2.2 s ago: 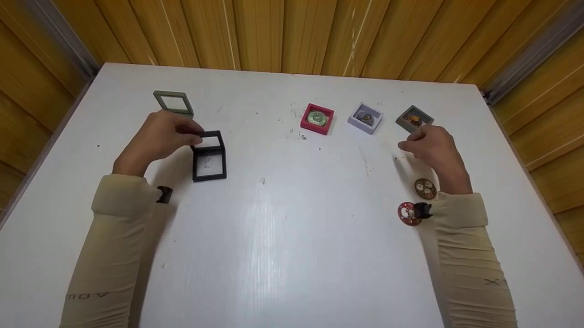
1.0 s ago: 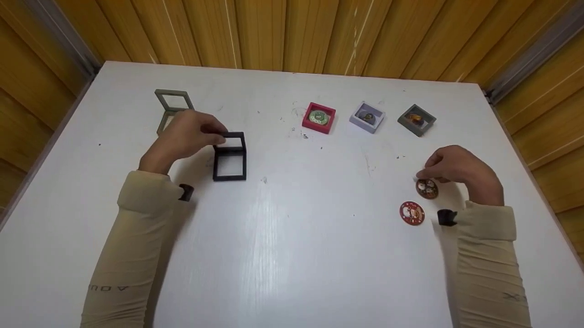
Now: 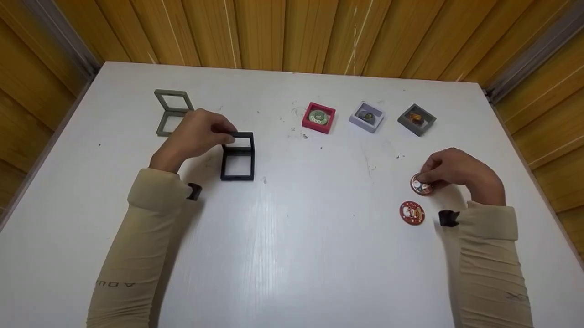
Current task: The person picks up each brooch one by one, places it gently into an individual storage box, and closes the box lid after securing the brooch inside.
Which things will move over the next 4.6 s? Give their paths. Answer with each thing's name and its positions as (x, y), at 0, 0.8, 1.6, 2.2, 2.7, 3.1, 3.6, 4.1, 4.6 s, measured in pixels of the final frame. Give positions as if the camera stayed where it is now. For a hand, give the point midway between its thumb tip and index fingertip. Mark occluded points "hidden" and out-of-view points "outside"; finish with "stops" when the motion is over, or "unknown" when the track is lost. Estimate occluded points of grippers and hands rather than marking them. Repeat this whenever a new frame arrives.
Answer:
black hinged display box: (238, 157) (246, 155) (259, 152) (270, 152) (282, 152) (289, 152) (298, 152) (304, 152) (306, 151)
round dark brooch with white figures: (422, 184) (403, 169) (368, 157) (348, 152) (336, 153) (329, 152) (321, 152) (315, 151) (312, 154)
left hand: (238, 141) (246, 138) (261, 137) (273, 135) (285, 134) (293, 135) (303, 134) (309, 134) (310, 132)
right hand: (426, 183) (413, 164) (377, 153) (358, 148) (346, 148) (339, 147) (331, 147) (324, 147) (322, 149)

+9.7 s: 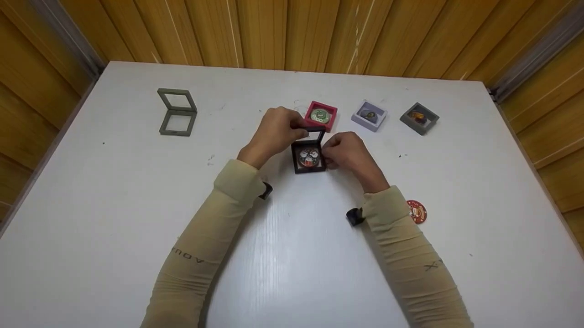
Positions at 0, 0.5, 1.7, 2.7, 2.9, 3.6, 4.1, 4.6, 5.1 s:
left hand: (312, 134) (312, 134) (313, 144) (313, 154) (312, 156) (313, 164) (312, 166) (317, 151) (296, 148)

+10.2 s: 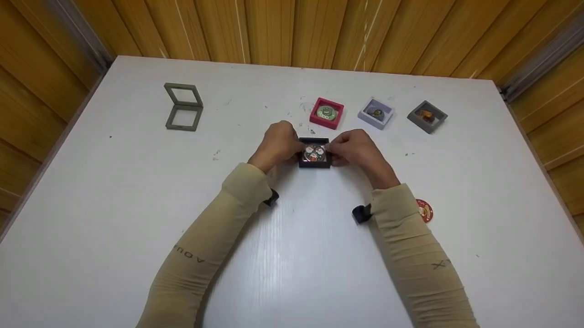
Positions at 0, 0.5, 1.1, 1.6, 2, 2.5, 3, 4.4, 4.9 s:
black hinged display box: (315, 152) (314, 153) (315, 153) (315, 152) (317, 152) (324, 151) (335, 149) (377, 145) (390, 144)
round dark brooch with white figures: (315, 153) (315, 153) (315, 153) (315, 153) (317, 152) (324, 151) (335, 149) (378, 145) (390, 144)
left hand: (306, 152) (308, 152) (308, 152) (306, 153) (309, 150) (288, 129) (258, 101) (203, 87) (198, 90)
right hand: (333, 152) (333, 152) (334, 151) (336, 152) (337, 151) (344, 149) (356, 146) (400, 145) (413, 146)

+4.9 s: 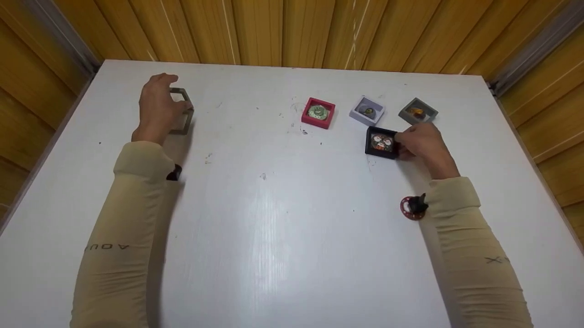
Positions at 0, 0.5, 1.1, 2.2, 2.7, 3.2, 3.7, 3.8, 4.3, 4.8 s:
black hinged display box: (382, 142) (395, 142) (411, 144) (421, 145) stops
round dark brooch with white figures: (382, 142) (395, 142) (411, 144) (421, 145) stops
olive green hinged display box: (176, 110) (175, 110) (172, 112) (172, 115) (172, 116) (175, 118) (181, 120) (183, 120) (190, 123) (191, 124)
left hand: (187, 93) (184, 94) (173, 93) (173, 95) (173, 96) (177, 98) (183, 101) (185, 101) (192, 104) (194, 105)
right hand: (405, 143) (418, 145) (438, 146) (450, 146) (448, 148) (442, 162) (433, 180) (429, 185) (421, 199) (416, 204)

